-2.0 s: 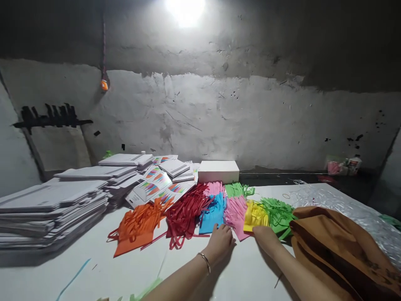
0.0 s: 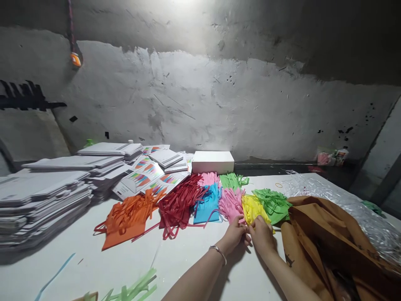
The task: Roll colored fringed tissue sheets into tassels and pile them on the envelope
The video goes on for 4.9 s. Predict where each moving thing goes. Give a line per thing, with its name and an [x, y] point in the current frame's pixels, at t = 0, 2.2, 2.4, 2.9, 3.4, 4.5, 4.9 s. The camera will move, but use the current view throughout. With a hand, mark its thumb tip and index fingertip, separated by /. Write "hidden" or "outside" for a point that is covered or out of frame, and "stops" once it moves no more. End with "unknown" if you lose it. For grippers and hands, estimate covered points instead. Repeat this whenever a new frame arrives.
yellow fringed tissue sheet: [253, 212] outside outside outside hidden outside outside
left hand: [249, 223]/[250, 222] [264, 210]/[261, 204] outside/[297, 234] outside/[210, 295] outside unknown
right hand: [249, 224]/[252, 225] [352, 299]/[354, 300] outside/[308, 273] outside unknown

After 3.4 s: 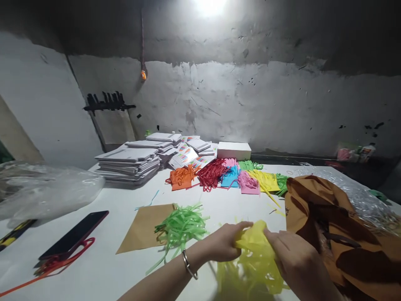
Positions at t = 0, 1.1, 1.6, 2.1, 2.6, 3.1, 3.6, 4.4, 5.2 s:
yellow fringed tissue sheet: [252, 255] [249, 286] [237, 285] [248, 280] [246, 270] [244, 274] [244, 279] [242, 267] [248, 272]
left hand: [237, 255]/[254, 224] outside/[256, 256] [207, 250]/[218, 241] [238, 300]/[245, 281] [234, 289]/[241, 280] [236, 286]/[240, 288] [229, 266]/[228, 277] [231, 254]/[234, 253] [233, 268]/[239, 272]
right hand: [280, 244]/[262, 233] outside/[254, 292] outside/[255, 284] outside/[263, 275] [261, 289]/[249, 285] [260, 290]/[248, 287] [259, 268]/[258, 283] [256, 269]/[247, 268] unknown

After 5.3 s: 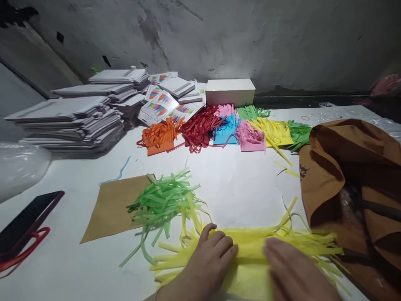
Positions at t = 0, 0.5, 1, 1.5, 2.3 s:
yellow fringed tissue sheet: [249, 255] [242, 252] [240, 249] [243, 253] [239, 251]
left hand: [230, 251]/[238, 252] [223, 236]/[223, 248] [228, 240]/[229, 240] [227, 250]/[230, 258] [231, 247]/[231, 254]

